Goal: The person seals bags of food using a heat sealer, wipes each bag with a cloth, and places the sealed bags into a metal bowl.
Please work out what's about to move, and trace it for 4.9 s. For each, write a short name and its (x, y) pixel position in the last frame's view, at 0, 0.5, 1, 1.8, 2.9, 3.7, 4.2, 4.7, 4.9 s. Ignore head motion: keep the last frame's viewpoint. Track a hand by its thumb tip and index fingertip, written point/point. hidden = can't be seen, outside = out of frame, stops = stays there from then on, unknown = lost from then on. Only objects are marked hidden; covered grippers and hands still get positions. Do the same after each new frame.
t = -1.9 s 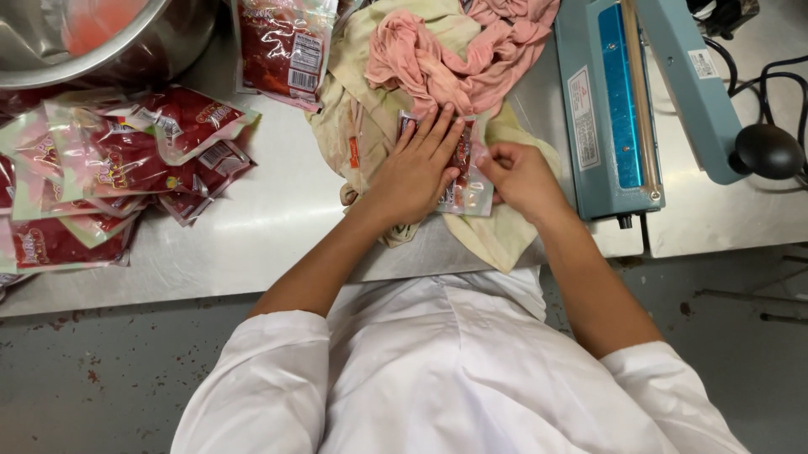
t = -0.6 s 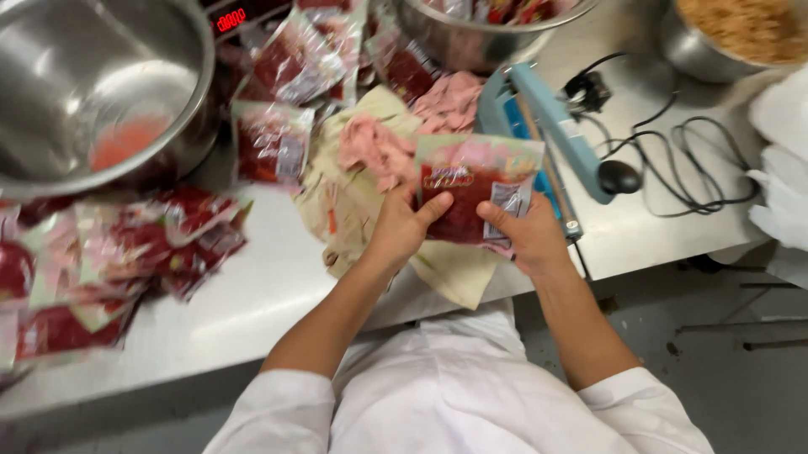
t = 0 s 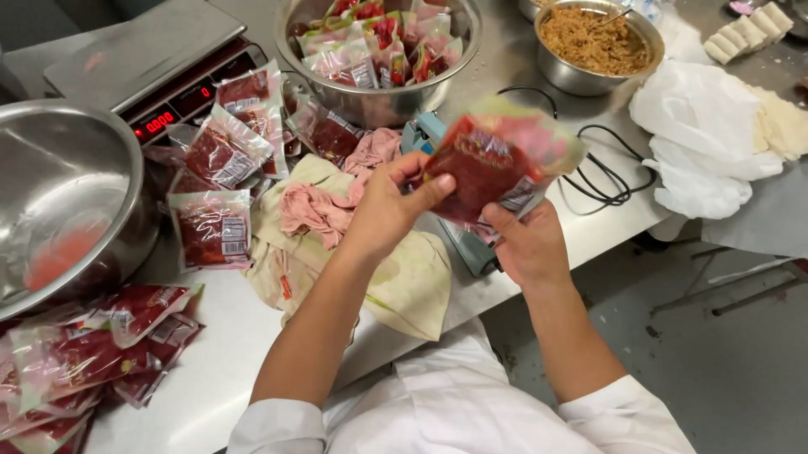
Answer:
bag of red food: (499, 164) (415, 252) (393, 272) (393, 269) (387, 290) (355, 285) (232, 155) (229, 181) (229, 181)
pink cloth: (318, 209) (318, 209) (318, 209) (318, 209) (318, 209) (318, 209) (318, 209) (336, 177) (358, 182)
left hand: (464, 182)/(456, 178) (382, 260)/(384, 250) (378, 284)/(371, 271) (360, 266)/(368, 268) (371, 293)/(371, 291) (312, 265)/(329, 282) (218, 159)/(209, 145) (346, 176)/(330, 168) (353, 157)/(369, 169)
right hand: (478, 201)/(483, 174) (401, 277)/(405, 248) (390, 307)/(390, 270) (401, 284)/(390, 281) (393, 275)/(385, 281) (400, 267)/(377, 284) (396, 265)/(387, 267) (382, 209)/(373, 178) (364, 205)/(377, 164)

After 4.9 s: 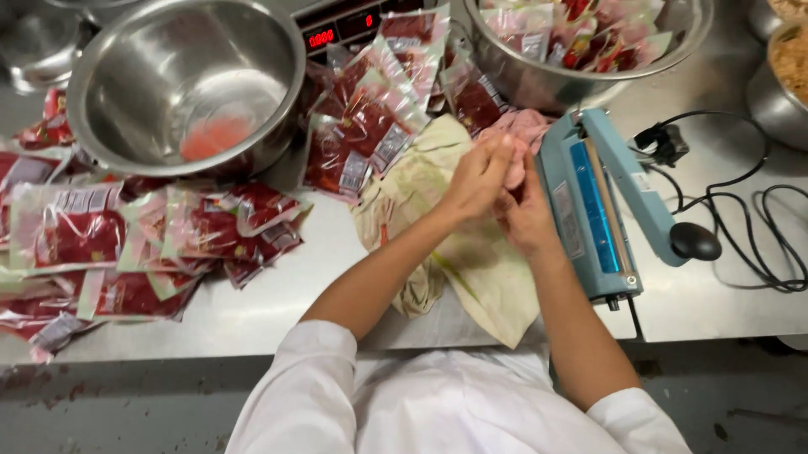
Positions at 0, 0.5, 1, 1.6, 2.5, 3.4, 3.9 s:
bag of red food: hidden hidden hidden hidden (477, 244) (492, 249) (501, 242)
pink cloth: (513, 164) (523, 179) (537, 156) (542, 165) (511, 194) stops
left hand: (514, 136)/(519, 154) outside (504, 21)/(497, 11) outside (459, 267)/(442, 214) (470, 268)/(459, 243) (477, 283)/(463, 249)
right hand: (497, 188)/(527, 150) (527, 189)/(526, 182) (517, 215)/(514, 187) (523, 212)/(517, 186) (466, 274)/(473, 236) (477, 272)/(485, 254) (488, 252)/(494, 244)

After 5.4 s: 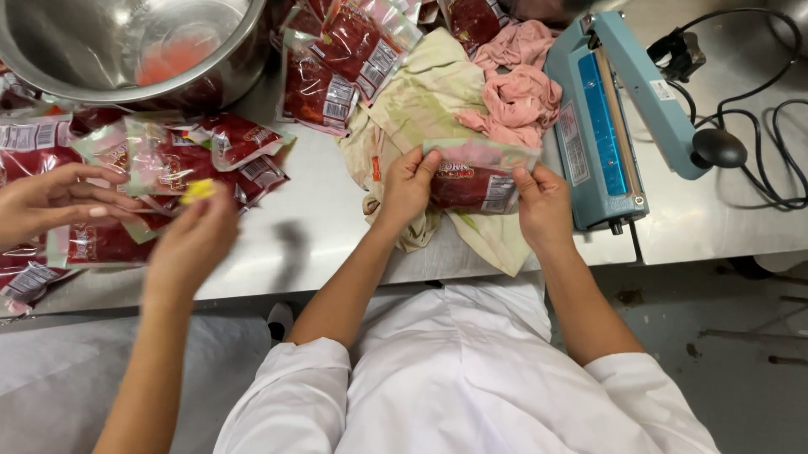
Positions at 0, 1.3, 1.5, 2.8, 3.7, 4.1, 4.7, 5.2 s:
bag of red food: (477, 177) (458, 170) (458, 169) (540, 216) (551, 204) (527, 190) (512, 206) (496, 202)
pink cloth: (518, 105) (511, 95) (507, 85) (536, 69) (483, 82) stops
left hand: (433, 155)/(443, 154) (420, 154)/(424, 164) (419, 153)/(414, 173) (543, 73)/(542, 71) (524, 213)/(519, 142) (503, 186)/(504, 178) (480, 189)/(488, 185) (482, 184)/(484, 179)
right hand: (520, 168)/(513, 171) (521, 94)/(513, 91) (524, 68)/(528, 74) (584, 211)/(584, 222) (595, 206)/(592, 208) (561, 190)/(570, 164) (549, 204)/(547, 198) (516, 199)/(517, 202)

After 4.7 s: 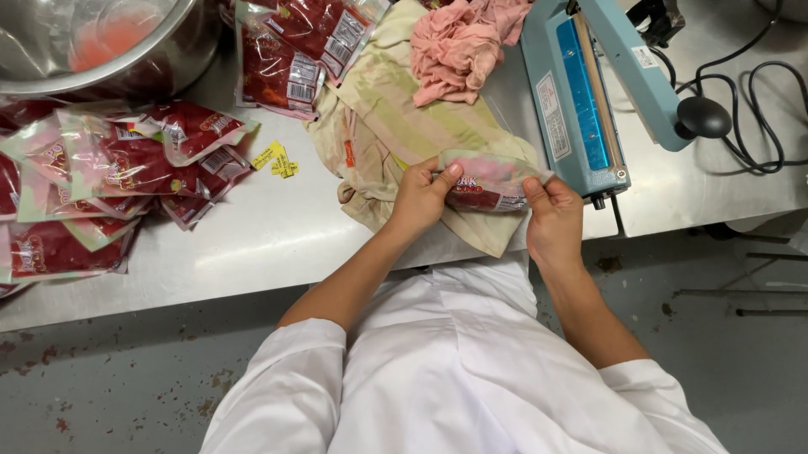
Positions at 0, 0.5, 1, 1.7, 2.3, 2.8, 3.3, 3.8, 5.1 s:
bag of red food: (490, 183) (474, 181) (495, 186) (419, 143) hidden hidden hidden (420, 165) (561, 186)
pink cloth: (453, 53) (453, 53) (453, 53) outside (417, 191) (430, 190) (437, 193) (469, 178) (444, 49)
left hand: (456, 167)/(465, 163) (457, 162)/(460, 157) (467, 172)/(462, 114) (372, 117)/(374, 122) (395, 172)/(374, 142) (374, 144)/(382, 149) (379, 148)/(384, 155) (385, 147)/(391, 153) (516, 181)/(536, 172)
right hand: (528, 179)/(526, 173) (494, 177)/(495, 180) (500, 176)/(494, 177) outside (372, 216)/(327, 126) (402, 172)/(379, 115) (428, 163)/(431, 148) (499, 144)/(481, 122) (608, 172)/(609, 194)

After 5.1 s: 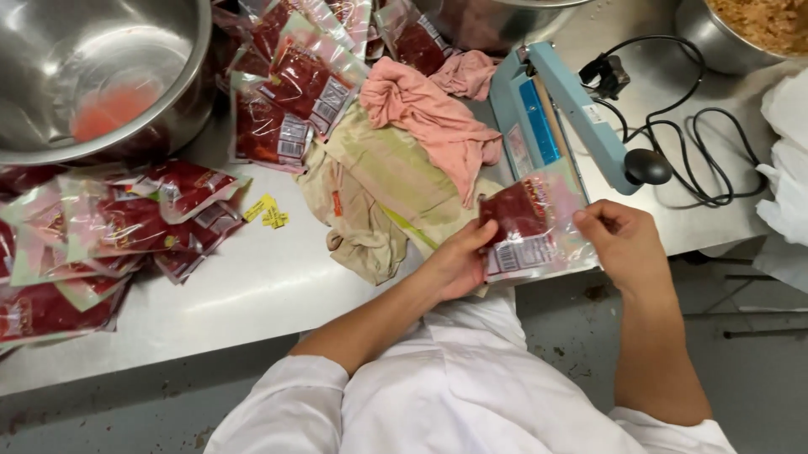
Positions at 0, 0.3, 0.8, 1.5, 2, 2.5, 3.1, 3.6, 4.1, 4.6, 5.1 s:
bag of red food: (537, 227) (537, 155) (529, 138) (521, 145) (520, 143) (518, 145) (529, 137) (523, 139) (525, 133) (526, 133) (532, 127)
blue heat sealer arm with black knob: (582, 116) (582, 116) (582, 113) (567, 131) (568, 131) (566, 127) (581, 108) (569, 126) (570, 124) (570, 124) (588, 108)
left hand: (496, 225)/(513, 214) (519, 151)/(516, 144) (512, 138)/(500, 131) (500, 129)/(503, 135) (489, 125)/(500, 135) (482, 124)/(498, 132) (509, 128)/(502, 124) (499, 119)/(497, 120) (489, 113)/(502, 120) (491, 112)/(501, 119) (533, 115)/(512, 112)
right hand: (577, 213)/(581, 233) (583, 161)/(591, 162) (605, 127)/(614, 120) (594, 184)/(591, 178) (595, 185)/(587, 180) (595, 183)/(587, 182) (625, 142)/(615, 128) (600, 180)/(597, 162) (600, 180)/(597, 164) (602, 182)/(599, 168) (633, 127)/(625, 122)

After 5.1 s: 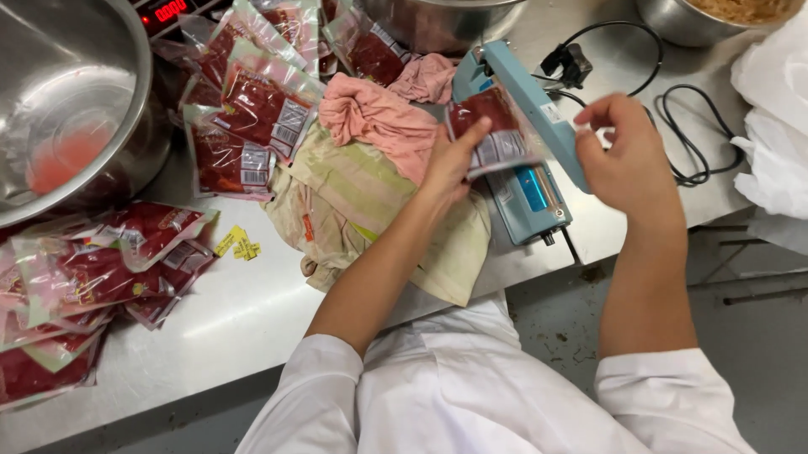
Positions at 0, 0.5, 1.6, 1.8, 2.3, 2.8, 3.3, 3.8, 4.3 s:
bag of red food: (492, 132) (412, 192) (379, 225) (380, 225) (398, 212) (470, 246) (491, 236) (498, 146) (489, 145)
blue heat sealer arm with black knob: (540, 113) (539, 120) (539, 120) (539, 120) (539, 120) (539, 120) (539, 120) (533, 118) (525, 127)
left hand: (490, 122)/(472, 118) (399, 194)/(393, 166) (365, 219)/(358, 199) (363, 217)/(358, 201) (371, 218)/(369, 195) (458, 246)/(459, 235) (473, 224)/(474, 222) (484, 128)/(484, 137) (482, 123)/(487, 132)
right hand: (586, 129)/(578, 124) (458, 179)/(454, 181) (411, 205)/(422, 217) (411, 205)/(420, 215) (425, 190)/(431, 199) (481, 242)/(488, 241) (543, 209)/(536, 217) (582, 125)/(581, 110) (568, 178)/(560, 158)

